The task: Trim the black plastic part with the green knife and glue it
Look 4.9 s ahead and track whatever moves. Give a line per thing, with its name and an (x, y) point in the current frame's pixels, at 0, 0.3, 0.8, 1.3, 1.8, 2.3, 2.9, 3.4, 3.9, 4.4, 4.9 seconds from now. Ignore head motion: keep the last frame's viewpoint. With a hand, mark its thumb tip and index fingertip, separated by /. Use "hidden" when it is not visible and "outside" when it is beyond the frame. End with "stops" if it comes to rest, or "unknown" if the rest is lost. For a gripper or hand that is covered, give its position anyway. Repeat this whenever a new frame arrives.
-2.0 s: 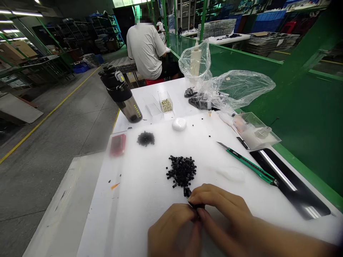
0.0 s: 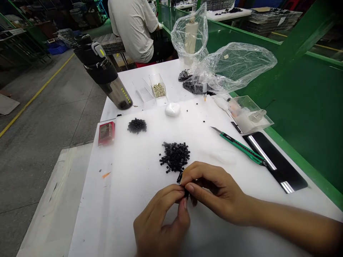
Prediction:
black plastic chassis-shaped part: (184, 186) (181, 187) (183, 185) (184, 189) (185, 184) (185, 188) (190, 187) (180, 187) (176, 193) (169, 185) (168, 183)
green utility knife: (240, 146) (240, 146) (240, 146) (240, 146) (240, 146) (240, 146) (240, 146) (240, 146) (230, 137) (222, 183) (212, 187)
left hand: (179, 201)/(185, 195) (175, 198)/(178, 186) (179, 199)/(188, 195) (177, 199)/(185, 197) (181, 198)/(188, 192) (181, 204)/(190, 202) (180, 196)/(183, 191) (165, 181)/(173, 175) (177, 183)/(168, 177) (174, 178)/(168, 164) (174, 179)/(168, 169)
right hand: (190, 190)/(183, 188) (191, 205)/(176, 182) (186, 204)/(179, 190) (186, 206)/(180, 194) (187, 200)/(183, 185) (189, 208)/(185, 192) (189, 205)/(200, 201) (182, 209)/(187, 201) (225, 137)/(224, 134) (212, 185)/(199, 177) (200, 192)/(189, 179)

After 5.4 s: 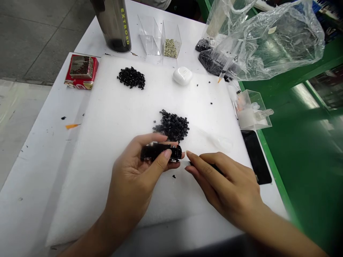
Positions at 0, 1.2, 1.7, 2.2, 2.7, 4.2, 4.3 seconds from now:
black plastic chassis-shaped part: (161, 153) (167, 165) (165, 160) (164, 160) stops
green utility knife: (213, 168) (225, 189) (219, 177) (209, 163) (210, 161) (214, 166) (214, 166)
left hand: (172, 151)/(165, 139) (181, 160)/(174, 160) (175, 152)/(176, 148) (178, 154)/(178, 145) (176, 155)/(178, 145) (175, 157)/(181, 149) (176, 157)/(181, 149)
right hand: (193, 170)/(189, 155) (210, 166)/(204, 173) (197, 169)/(190, 146) (188, 164)/(183, 142) (186, 163)/(181, 145) (186, 167)/(179, 150) (184, 167)/(181, 154)

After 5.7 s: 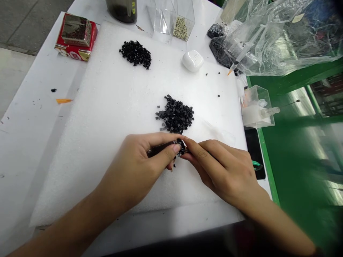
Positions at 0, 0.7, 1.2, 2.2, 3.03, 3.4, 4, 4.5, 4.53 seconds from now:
right hand: (188, 157)/(186, 138) (189, 157)/(188, 139) (189, 156)/(187, 140) (189, 155)/(189, 139) (188, 156)/(187, 145) (189, 156)/(188, 144) (189, 155)/(188, 138) (189, 159)/(188, 148) (189, 159)/(189, 149)

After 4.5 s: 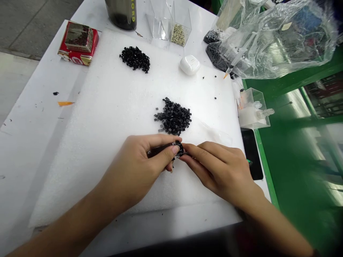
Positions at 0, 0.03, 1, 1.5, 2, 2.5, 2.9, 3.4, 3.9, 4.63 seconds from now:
black plastic chassis-shaped part: (166, 151) (166, 151) (166, 151) (179, 169) (197, 163) (195, 162) (195, 163) (198, 158) stops
green utility knife: (217, 157) (216, 157) (226, 158) (304, 197) (262, 130) (242, 130) stops
left hand: (180, 147)/(182, 139) (181, 147)/(183, 139) (186, 150)/(181, 143) (199, 173)/(197, 152) (203, 167)/(222, 153) (194, 173)/(214, 170) (194, 174)/(209, 166) (189, 163)/(208, 158) (193, 163)/(204, 158) (194, 165)/(206, 159)
right hand: (186, 159)/(186, 149) (187, 159)/(186, 149) (197, 150)/(196, 149) (265, 171)/(252, 170) (241, 114)/(236, 118) (155, 80)/(151, 82) (127, 70)/(131, 70) (224, 163)/(221, 164) (226, 167)/(222, 163) (220, 166)/(218, 165)

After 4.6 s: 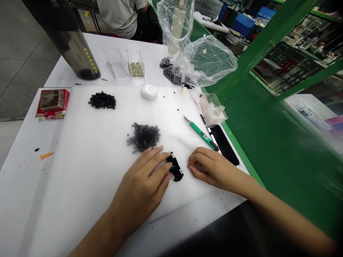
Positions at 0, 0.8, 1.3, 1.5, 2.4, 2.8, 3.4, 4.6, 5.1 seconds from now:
green utility knife: (202, 134) (202, 134) (202, 134) (202, 134) (202, 134) (202, 134) (202, 134) (202, 134) (218, 164)
tiny black plastic piece: hidden hidden hidden (183, 185) hidden hidden hidden (189, 164) (189, 164)

